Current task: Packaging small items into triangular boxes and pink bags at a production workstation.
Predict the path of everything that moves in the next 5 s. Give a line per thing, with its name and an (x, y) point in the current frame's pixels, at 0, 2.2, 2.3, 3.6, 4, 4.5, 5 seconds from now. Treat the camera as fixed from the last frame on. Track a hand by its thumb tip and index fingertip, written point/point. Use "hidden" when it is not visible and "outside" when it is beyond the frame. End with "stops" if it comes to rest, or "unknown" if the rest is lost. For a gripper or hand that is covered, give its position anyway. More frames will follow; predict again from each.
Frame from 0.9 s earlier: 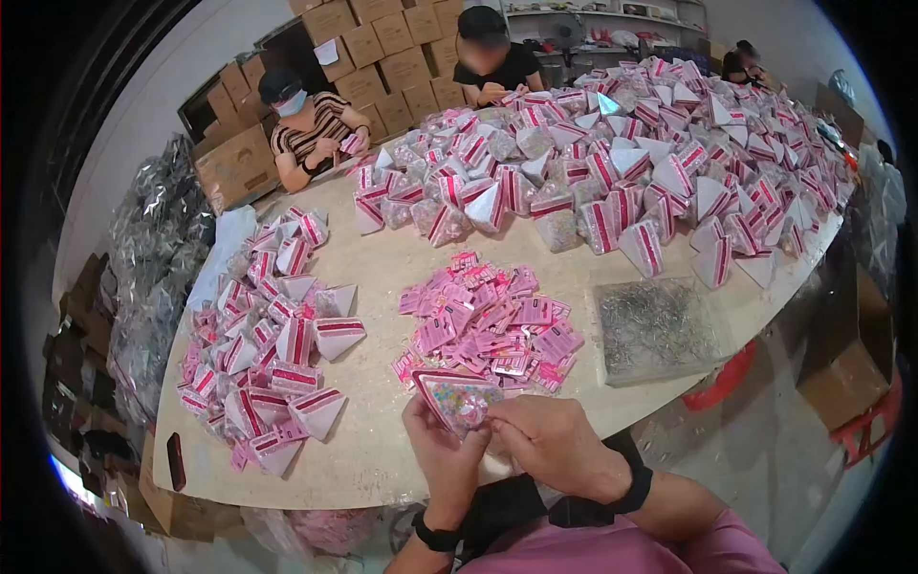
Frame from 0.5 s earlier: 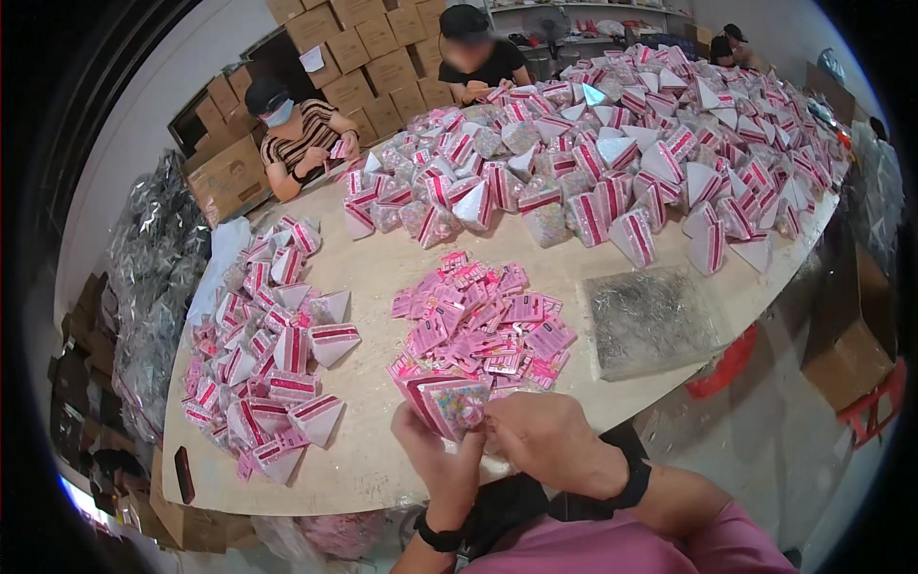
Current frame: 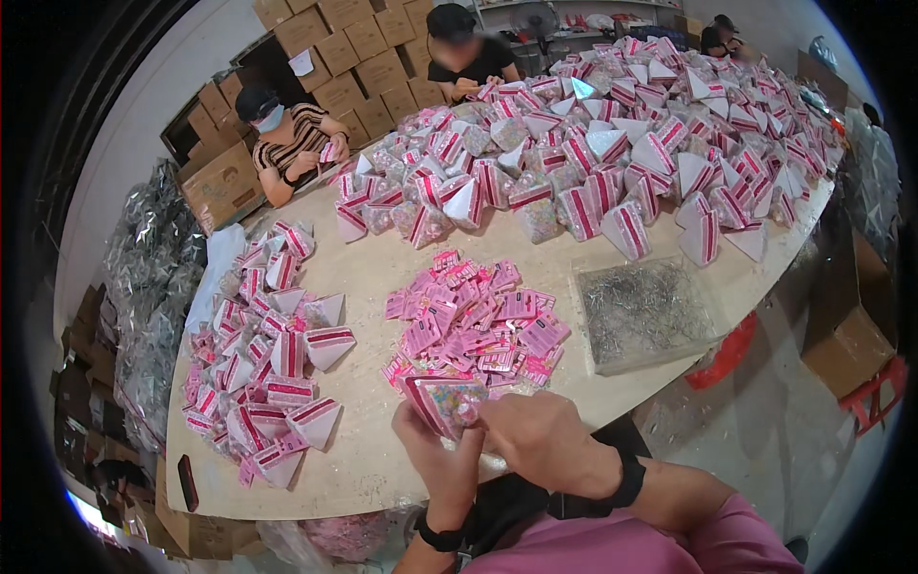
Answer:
pink paper tag: hidden (405, 380) (406, 380) (385, 349) (400, 354) hidden hidden
left hand: (473, 423)/(419, 395) (411, 404)/(397, 376) (415, 403)/(401, 374) (381, 347)/(384, 350) (392, 348)/(400, 345) (414, 366)/(419, 347) (446, 379)/(453, 381)
right hand: (488, 433)/(490, 416) (635, 321)/(634, 316) (636, 318)/(634, 315) (647, 294)/(644, 281) (645, 281)/(648, 282) (627, 279)/(622, 277) (596, 321)/(596, 319)

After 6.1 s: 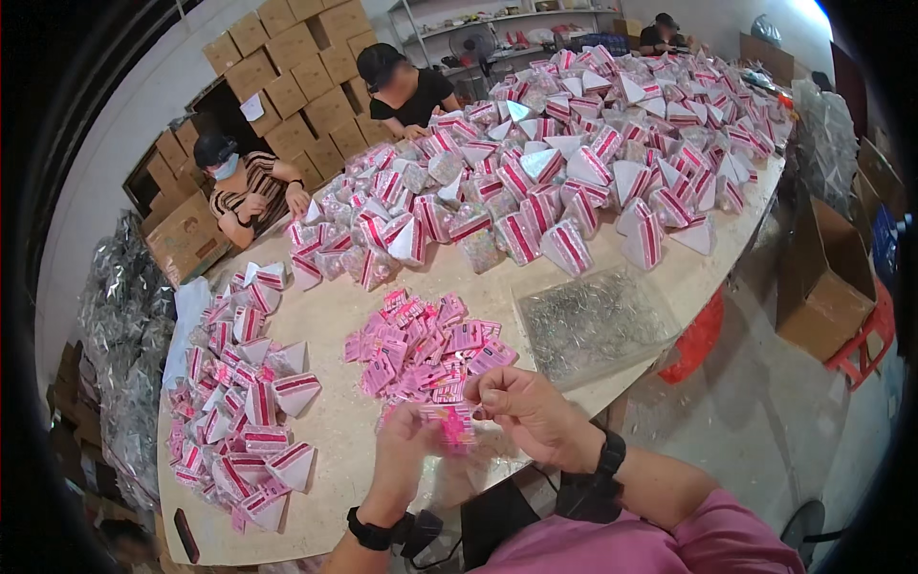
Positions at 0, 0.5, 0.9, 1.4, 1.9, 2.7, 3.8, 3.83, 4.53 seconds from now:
triangular cake-slice pouch: (374, 268) hidden hidden hidden hidden hidden hidden hidden (337, 323)
pink paper tag: (445, 425) (484, 453) hidden hidden hidden hidden hidden hidden (544, 469)
left hand: (436, 419)/(433, 409) (441, 424)/(436, 428) (459, 432)/(455, 395) (447, 451)/(442, 449) (427, 437)/(425, 452) (394, 460)/(408, 469) (385, 273)/(376, 255) (383, 275)/(373, 256) (330, 335)/(338, 326)
right hand: (482, 395)/(482, 394) (454, 411)/(453, 415) (451, 431)/(447, 431) (453, 452)/(452, 452) (429, 462)/(428, 437) (434, 493)/(420, 479) (502, 452)/(495, 455) (503, 456)/(497, 460) (493, 446)/(481, 449)

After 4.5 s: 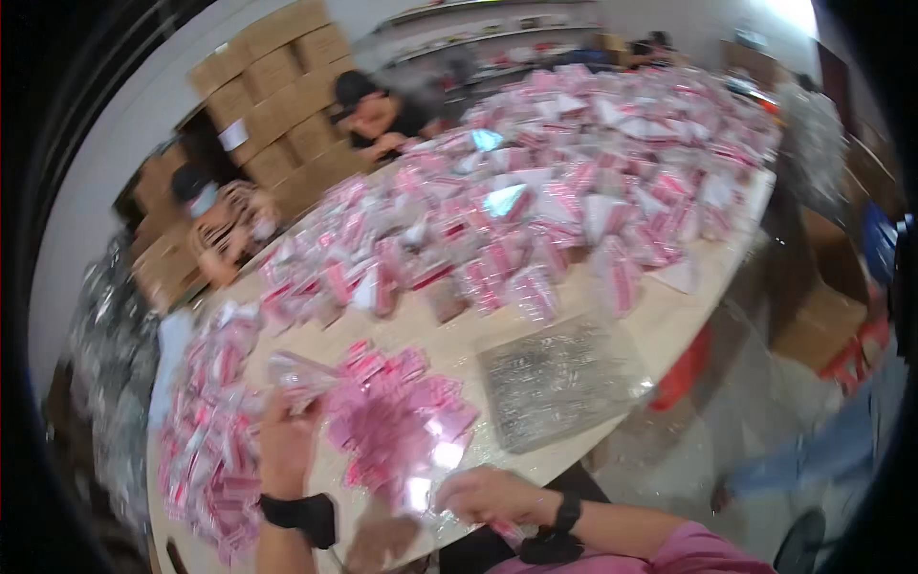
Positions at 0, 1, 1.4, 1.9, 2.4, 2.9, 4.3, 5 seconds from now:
triangular cake-slice pouch: (300, 377) (345, 491) (342, 495) (350, 495) (355, 492) (349, 484) hidden hidden
pink paper tag: (502, 528) (374, 510) (370, 511) (381, 513) (391, 513) (402, 523) hidden hidden
pink paper tag: hidden hidden hidden hidden hidden hidden (312, 397) (311, 428)
left hand: (288, 397)/(295, 386) (360, 511)/(329, 485) (358, 516)/(324, 487) (373, 516)/(328, 487) (389, 508)/(331, 490) (362, 491)/(336, 475) (309, 404)/(307, 387) (287, 424)/(310, 415)
right hand: (450, 507)/(439, 508) (387, 519)/(376, 505) (388, 519)/(374, 509) (395, 517)/(385, 507) (398, 509)/(397, 501) (382, 502)/(372, 477) (551, 369)/(544, 362) (538, 372)/(534, 370)

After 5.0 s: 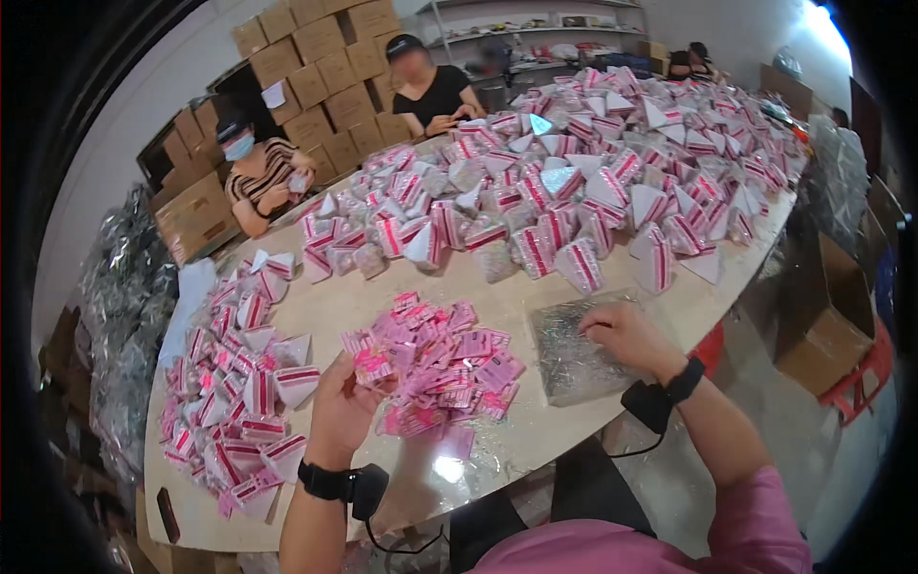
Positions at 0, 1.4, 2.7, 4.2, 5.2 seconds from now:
pink paper tag: (369, 360) (415, 415) hidden hidden hidden
left hand: (343, 354)/(368, 347) (427, 437)/(404, 384) (435, 418)/(421, 414) (433, 435)/(432, 447) (446, 257)/(423, 242)
right hand: (593, 330)/(588, 329) (473, 388)/(473, 386) (446, 407)/(444, 400) (443, 453)/(437, 442) (487, 452)/(479, 455)

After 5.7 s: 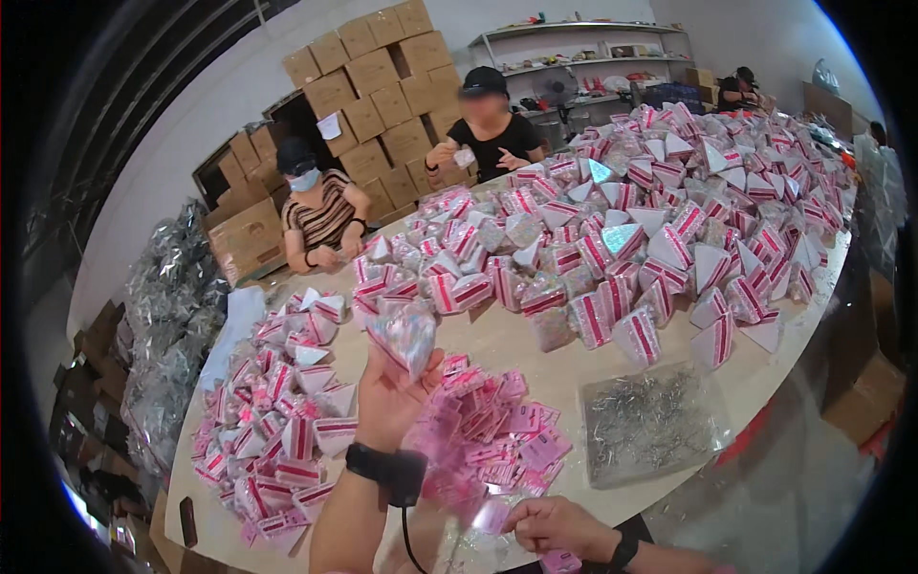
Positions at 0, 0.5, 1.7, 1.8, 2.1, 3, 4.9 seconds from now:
triangular cake-slice pouch: (403, 339) (426, 480) (405, 510) (407, 509) (407, 505) (426, 497) hidden
pink paper tag: (561, 561) (478, 529) (450, 541) (452, 540) (463, 535) (477, 530) hidden
left hand: (370, 344)/(410, 329) (396, 485)/(428, 455) (425, 540)/(391, 478) (428, 540)/(391, 478) (445, 536)/(388, 482) (464, 524)/(404, 478) (399, 481)/(391, 459)
right hand: (515, 529)/(502, 530) (497, 534)/(486, 524) (467, 544)/(461, 529) (469, 543)/(462, 529) (477, 535)/(469, 524) (484, 518)/(478, 501) unknown

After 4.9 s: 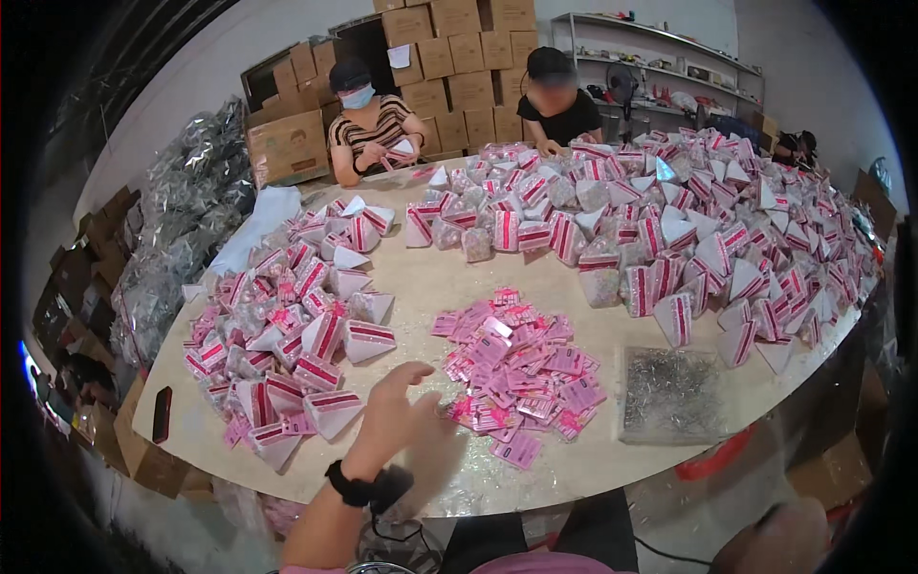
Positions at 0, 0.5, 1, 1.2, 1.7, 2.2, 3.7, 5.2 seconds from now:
pink paper tag: hidden (460, 327) (428, 320) (441, 331) (502, 407) (552, 413) (555, 472) hidden
left hand: (434, 397)/(430, 372) (458, 341)/(446, 339) (427, 277)/(423, 295) (439, 287)/(439, 302) (512, 349)/(520, 361) (549, 396)/(555, 386) (527, 431)/(521, 422) (584, 271)/(575, 276)

